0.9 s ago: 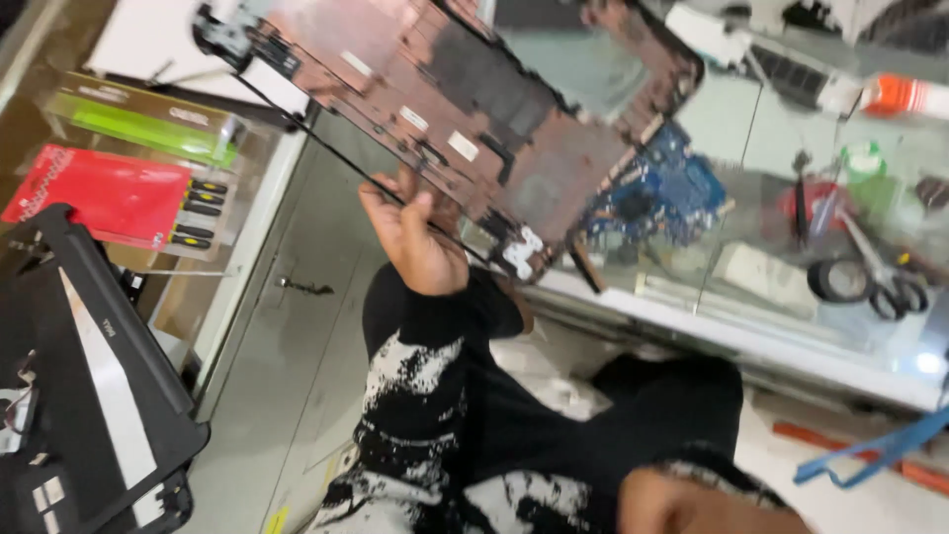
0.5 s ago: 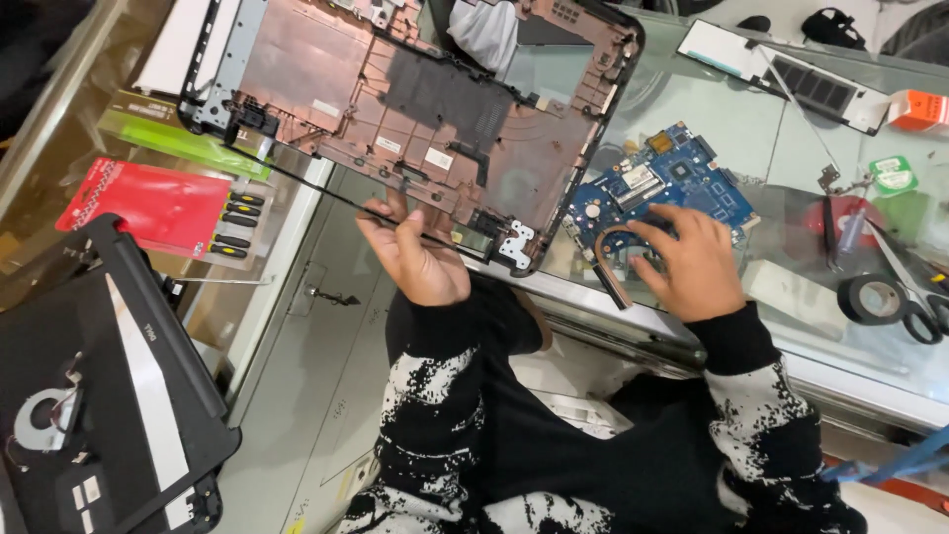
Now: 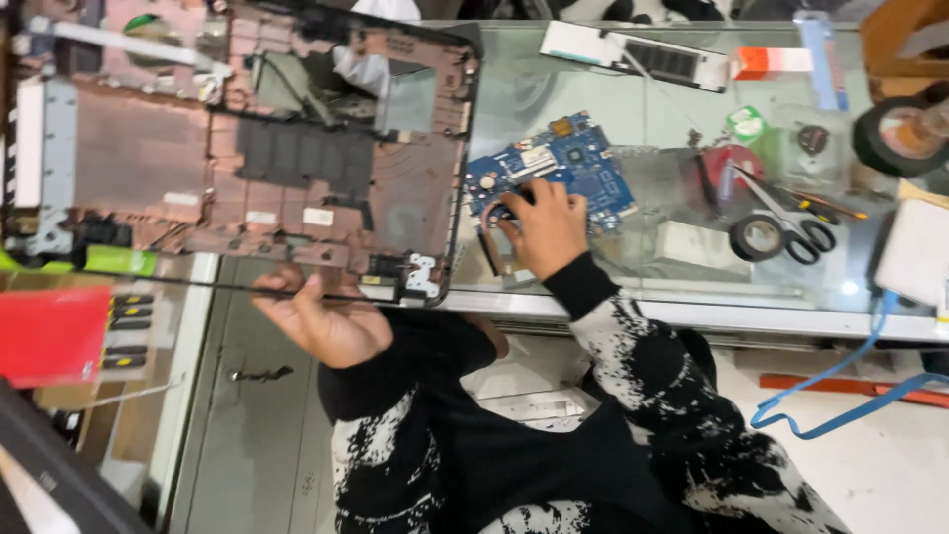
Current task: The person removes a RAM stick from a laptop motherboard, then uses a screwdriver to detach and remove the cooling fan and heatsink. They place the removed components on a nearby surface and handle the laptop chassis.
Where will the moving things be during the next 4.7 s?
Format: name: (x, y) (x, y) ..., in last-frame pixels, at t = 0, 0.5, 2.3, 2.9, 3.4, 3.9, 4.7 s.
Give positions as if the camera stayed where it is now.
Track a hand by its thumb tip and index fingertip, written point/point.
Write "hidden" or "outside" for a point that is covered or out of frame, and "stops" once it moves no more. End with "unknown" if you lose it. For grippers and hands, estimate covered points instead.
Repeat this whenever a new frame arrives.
black laptop bottom chassis with copper-colored interior: (252, 156) (324, 152) (345, 126) (360, 117) (403, 133) (530, 150) (571, 198)
blue laptop motherboard: (552, 181) (562, 174) hidden (66, 295) (78, 316) stops
left hand: (311, 281)/(280, 293) (372, 287)/(344, 295) (370, 236)/(335, 234) (371, 254)/(327, 247) (425, 254)/(386, 238) (458, 267)/(423, 251) (545, 301)/(514, 301)
right hand: (503, 227)/(503, 202) (663, 134)/(689, 106) (487, 114)/(469, 105) (125, 290)/(134, 272) (136, 323)/(146, 315) (191, 303)/(202, 300) (715, 161)/(731, 130)

